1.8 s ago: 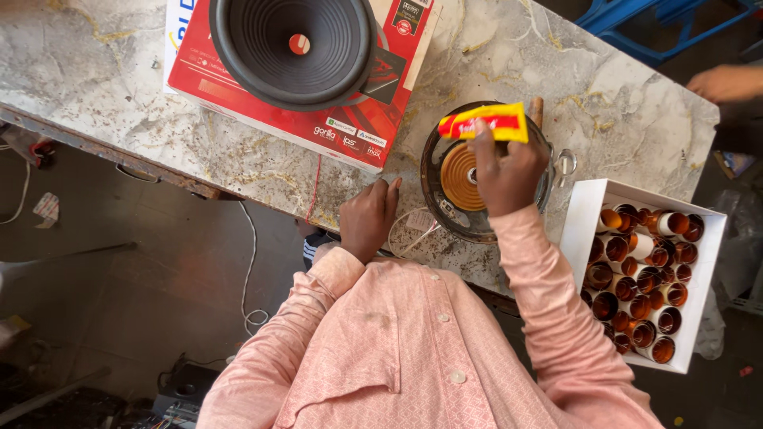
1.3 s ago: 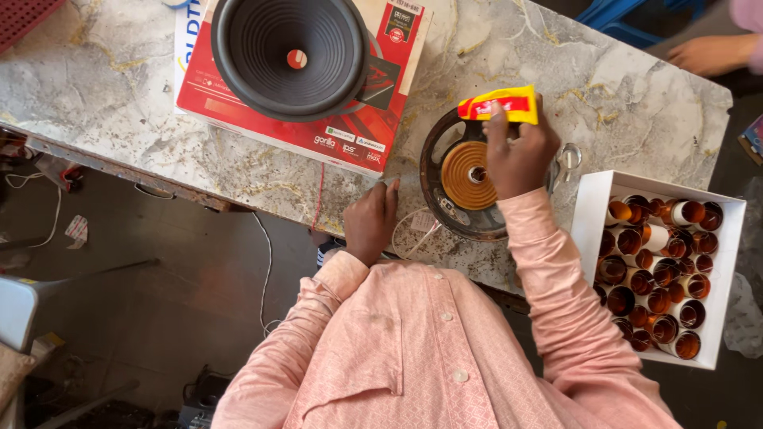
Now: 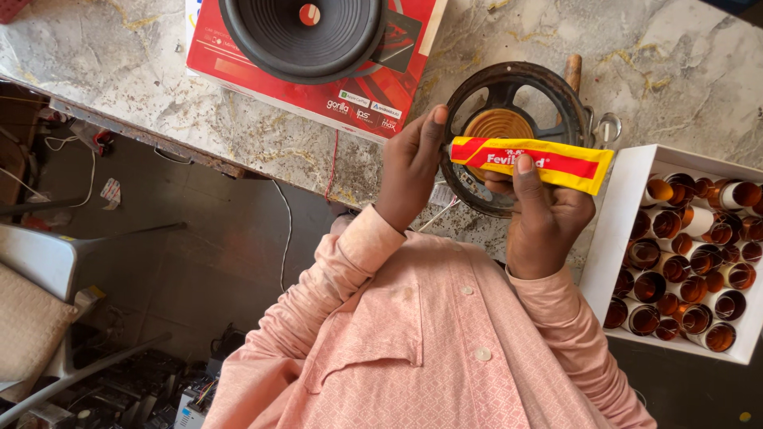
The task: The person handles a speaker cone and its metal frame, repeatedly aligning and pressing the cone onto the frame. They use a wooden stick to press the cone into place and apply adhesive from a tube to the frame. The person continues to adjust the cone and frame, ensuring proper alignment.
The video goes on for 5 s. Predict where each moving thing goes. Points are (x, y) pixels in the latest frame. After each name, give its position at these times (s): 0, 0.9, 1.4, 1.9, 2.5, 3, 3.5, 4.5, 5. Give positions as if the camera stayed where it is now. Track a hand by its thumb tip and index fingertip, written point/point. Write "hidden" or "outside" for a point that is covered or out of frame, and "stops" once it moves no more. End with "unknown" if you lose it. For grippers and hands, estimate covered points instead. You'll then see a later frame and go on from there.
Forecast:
yellow and red adhesive tube: (531, 162) (553, 152) (638, 122) (602, 118) stops
round metal speaker frame with orange spider: (513, 135) (513, 135) (505, 148) stops
left hand: (438, 114)/(446, 143) (454, 149)/(450, 132) (429, 158)/(428, 167) (435, 155)/(429, 154) (434, 155)/(427, 154) (436, 133)/(430, 128) (438, 124)/(433, 119) (433, 130)/(428, 124) (433, 150)/(425, 147)
right hand: (529, 158)/(520, 150) (558, 159)/(543, 149) (661, 133)/(633, 124) (522, 114)/(526, 81) (565, 165)/(576, 141) (543, 114)/(546, 80) (585, 176)/(584, 159) (564, 212)/(568, 197) (560, 208)/(568, 190)

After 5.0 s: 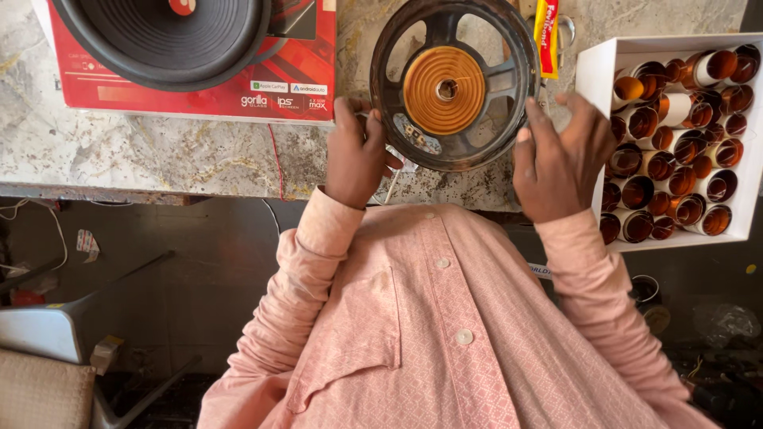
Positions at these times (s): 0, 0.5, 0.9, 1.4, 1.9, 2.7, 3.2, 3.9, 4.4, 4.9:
round metal speaker frame with orange spider: (454, 82) (454, 83) (455, 84) (457, 82) (457, 79) (458, 71) (460, 71) (466, 74) stops
left hand: (378, 112)/(369, 111) (381, 116)/(374, 117) (382, 117)/(376, 120) (381, 117)/(378, 121) (383, 107)/(383, 108) (386, 104)/(388, 111) (388, 104)/(393, 116) stops
right hand: (528, 135)/(532, 113) (499, 173)/(500, 150) (495, 178)/(495, 156) (461, 191)/(459, 167) (453, 192)/(449, 162) (398, 145)/(400, 113) (399, 143)/(399, 114) (387, 73)/(399, 41) (390, 50)/(406, 23) outside

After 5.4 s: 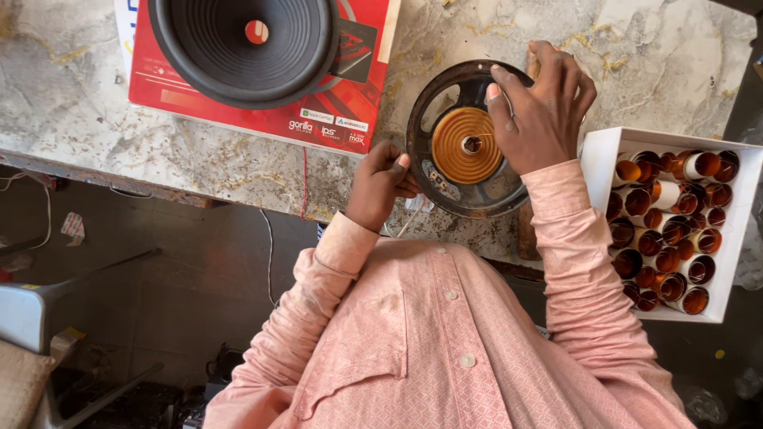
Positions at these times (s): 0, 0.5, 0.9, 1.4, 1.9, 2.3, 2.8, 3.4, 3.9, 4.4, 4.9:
left hand: (407, 150)/(410, 158) (403, 138)/(402, 149) (400, 134)/(400, 147) (399, 147)/(398, 161) (405, 140)/(406, 150) (407, 144)/(409, 150) (406, 140)/(408, 143) (405, 139)/(406, 146) (407, 133)/(404, 142) (406, 131)/(402, 141) (401, 135)/(399, 146)
right hand: (494, 88)/(496, 76) (532, 99)/(532, 102) (530, 181)/(539, 171) (468, 219)/(482, 216) (429, 128)/(434, 100) (427, 149)/(422, 117) (526, 105)/(510, 90) (521, 89)/(506, 78) (523, 95)/(514, 77) (533, 99)/(516, 81) (541, 130)/(529, 103)

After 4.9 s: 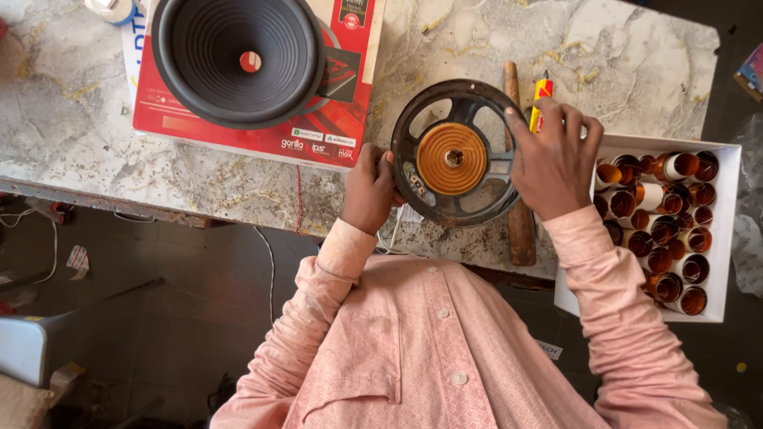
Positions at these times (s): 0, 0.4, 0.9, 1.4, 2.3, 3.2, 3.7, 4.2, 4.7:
black speaker cone: (240, 54) (240, 54) (240, 54) (240, 54) (240, 54) (396, 116) hidden hidden hidden
left hand: (391, 152)/(390, 162) (386, 156)/(383, 166) (379, 177)/(381, 187) (394, 202)/(399, 214) (216, 130)/(201, 144) (320, 169)/(266, 138) (351, 182)/(326, 162) (282, 166)/(262, 155) (275, 166)/(269, 161)
right hand: (527, 141)/(513, 116) (521, 195)/(522, 172) (525, 239)/(512, 203) (513, 231)/(510, 205) (500, 279)/(490, 284) (540, 259)/(570, 210) (622, 305)/(668, 279) unknown

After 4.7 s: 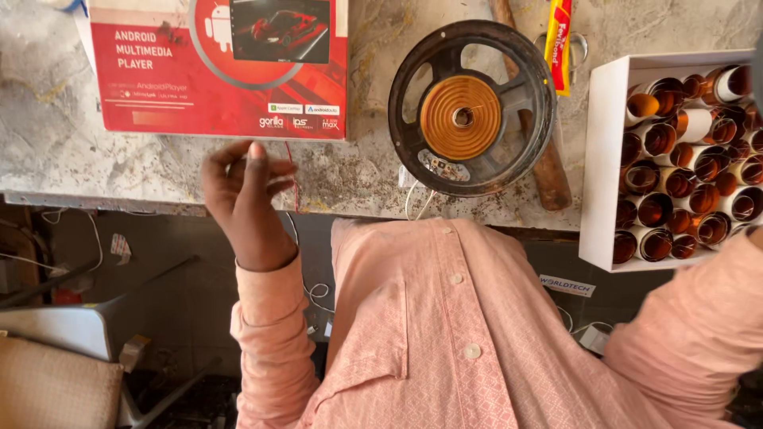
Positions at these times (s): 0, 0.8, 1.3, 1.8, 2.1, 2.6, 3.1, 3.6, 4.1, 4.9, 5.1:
black speaker cone: hidden hidden (648, 139) (565, 139) (471, 144) (466, 132) (492, 105) (498, 94) (478, 112) (476, 119) (475, 119)
left hand: (255, 147)/(249, 141) (363, 114)/(341, 105) (369, 61)/(369, 31) outside/(9, 18) (322, 151)/(345, 145) (367, 142)/(360, 132) (392, 103)/(385, 92) (406, 80)/(400, 67) (390, 97)/(381, 84) (394, 111)/(386, 96) (393, 113)/(385, 96)

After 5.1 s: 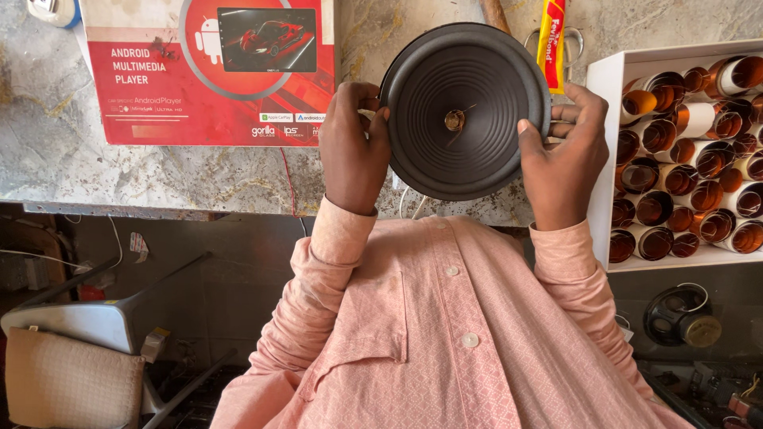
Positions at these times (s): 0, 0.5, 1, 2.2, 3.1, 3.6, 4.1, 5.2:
black speaker cone: (465, 114) (464, 111) (461, 110) (458, 111) (457, 109) (458, 114) (456, 116) (455, 132)
left hand: (381, 111)/(371, 94) (378, 106)/(373, 88) (397, 88)/(374, 73) (393, 133)/(368, 104) (395, 129)/(359, 110) (407, 143)/(362, 120) (406, 141)/(370, 116) (410, 119)/(388, 98)
right hand: (522, 124)/(568, 86) (521, 124)/(573, 86) (517, 137)/(569, 91) (535, 126)/(574, 77) (528, 117)/(566, 69) (525, 118)/(568, 71) (517, 116)/(570, 66) (495, 126)/(518, 94)

